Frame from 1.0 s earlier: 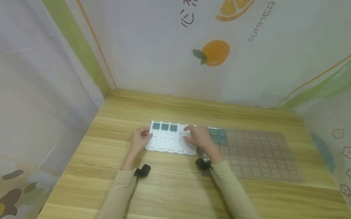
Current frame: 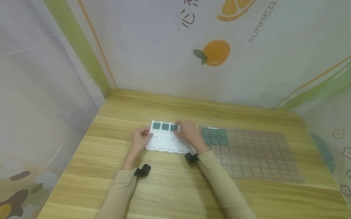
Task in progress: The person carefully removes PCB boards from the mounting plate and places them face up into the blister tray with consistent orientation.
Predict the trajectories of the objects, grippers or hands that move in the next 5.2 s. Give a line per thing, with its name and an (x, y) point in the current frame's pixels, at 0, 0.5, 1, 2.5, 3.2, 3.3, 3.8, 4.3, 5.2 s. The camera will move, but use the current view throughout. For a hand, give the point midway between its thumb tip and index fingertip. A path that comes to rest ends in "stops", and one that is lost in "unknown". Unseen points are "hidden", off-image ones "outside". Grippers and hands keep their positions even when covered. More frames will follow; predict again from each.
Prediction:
small green square PCB: (173, 128) (174, 128) (174, 128) (174, 128) (174, 127) (174, 127) (174, 127) (178, 127) (188, 130)
right hand: (172, 129) (172, 128) (172, 128) (172, 128) (172, 128) (172, 129) (172, 128) (176, 128) (185, 132)

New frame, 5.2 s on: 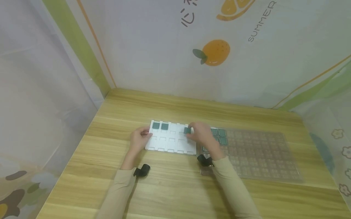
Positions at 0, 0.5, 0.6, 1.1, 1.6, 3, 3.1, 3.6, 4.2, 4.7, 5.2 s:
small green square PCB: (188, 130) (196, 133) (197, 134) (212, 140) (214, 146) stops
right hand: (185, 132) (193, 135) (195, 136) (207, 142) (212, 148) (215, 145) (214, 144) (206, 140) (194, 136) (185, 133) (179, 132)

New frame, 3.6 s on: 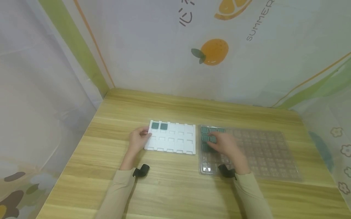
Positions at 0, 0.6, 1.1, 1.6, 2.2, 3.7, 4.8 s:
right hand: (205, 140) (193, 135) (184, 133) (178, 131) (171, 130) (163, 126) (162, 126)

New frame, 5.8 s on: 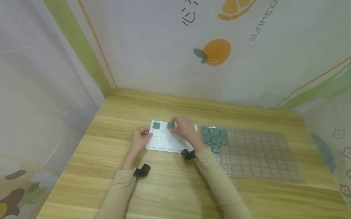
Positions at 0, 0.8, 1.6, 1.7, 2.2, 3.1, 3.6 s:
small green square PCB: (171, 125) (180, 127) (190, 129) (193, 130) (206, 133) (222, 143) (225, 148)
right hand: (169, 127) (178, 129) (188, 131) (190, 132) (201, 134) (220, 145) (224, 149)

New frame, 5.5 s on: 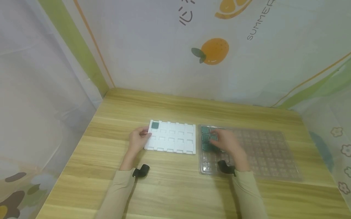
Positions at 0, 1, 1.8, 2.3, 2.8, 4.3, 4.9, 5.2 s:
right hand: (207, 137) (188, 130) (172, 126) (166, 126) (161, 125) (153, 127) (153, 125) (156, 124)

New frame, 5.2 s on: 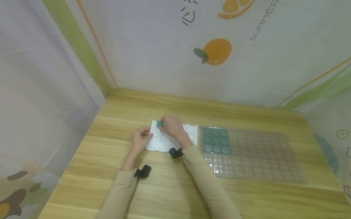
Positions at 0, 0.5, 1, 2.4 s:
small green square PCB: (160, 124) (167, 124) (175, 126) (209, 141)
right hand: (158, 125) (165, 125) (173, 128) (205, 142)

